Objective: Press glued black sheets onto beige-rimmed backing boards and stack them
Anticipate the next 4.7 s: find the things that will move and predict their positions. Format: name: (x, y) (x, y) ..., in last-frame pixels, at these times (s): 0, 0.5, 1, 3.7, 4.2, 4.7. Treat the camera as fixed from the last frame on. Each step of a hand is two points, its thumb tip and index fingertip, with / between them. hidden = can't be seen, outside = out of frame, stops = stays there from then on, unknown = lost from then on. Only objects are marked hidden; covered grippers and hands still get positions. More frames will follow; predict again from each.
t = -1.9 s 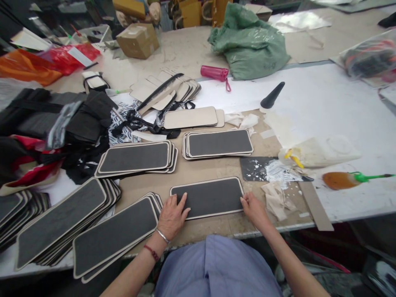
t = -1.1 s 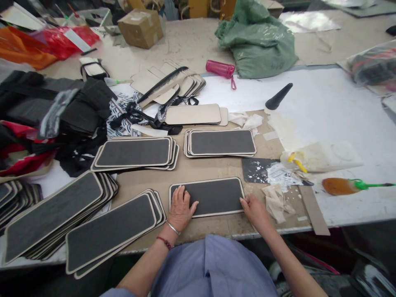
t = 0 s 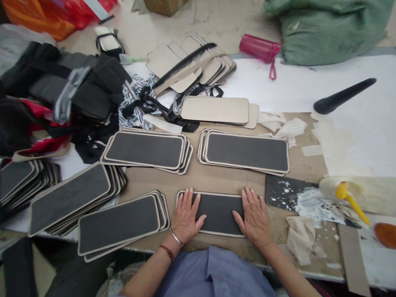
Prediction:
beige-rimmed board with black face: (217, 214) (218, 217) (218, 218) (246, 152) (230, 146) (245, 150)
left hand: (201, 214)/(199, 195) (176, 213)/(178, 201) (180, 224)/(178, 211) (209, 160)/(205, 164) (205, 157)/(205, 163) (100, 156)/(103, 168)
right hand: (236, 210)/(243, 192) (250, 210)/(255, 199) (251, 210)/(258, 201) unknown

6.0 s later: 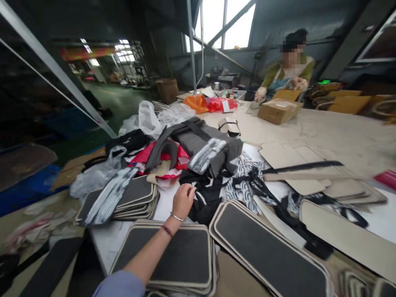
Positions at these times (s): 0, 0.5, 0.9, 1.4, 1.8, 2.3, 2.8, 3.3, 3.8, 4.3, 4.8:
black sheet with glue-streaked back: (206, 154) (208, 151) (287, 204) hidden outside outside outside outside outside outside outside
left hand: (193, 189)/(193, 191) (196, 164)/(197, 167) (258, 258)/(247, 241) unknown

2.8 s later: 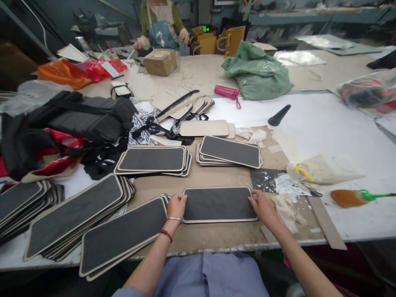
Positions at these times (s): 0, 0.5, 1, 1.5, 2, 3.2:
left hand: (185, 196)/(185, 202) (185, 196)/(185, 201) (185, 197)/(184, 201) (186, 200)/(194, 191) (200, 202)/(199, 192) (205, 205)/(205, 189)
right hand: (251, 197)/(252, 194) (251, 197)/(252, 194) (250, 198)/(251, 194) (251, 199)/(251, 195) (252, 199)/(251, 194) (223, 203)/(225, 184)

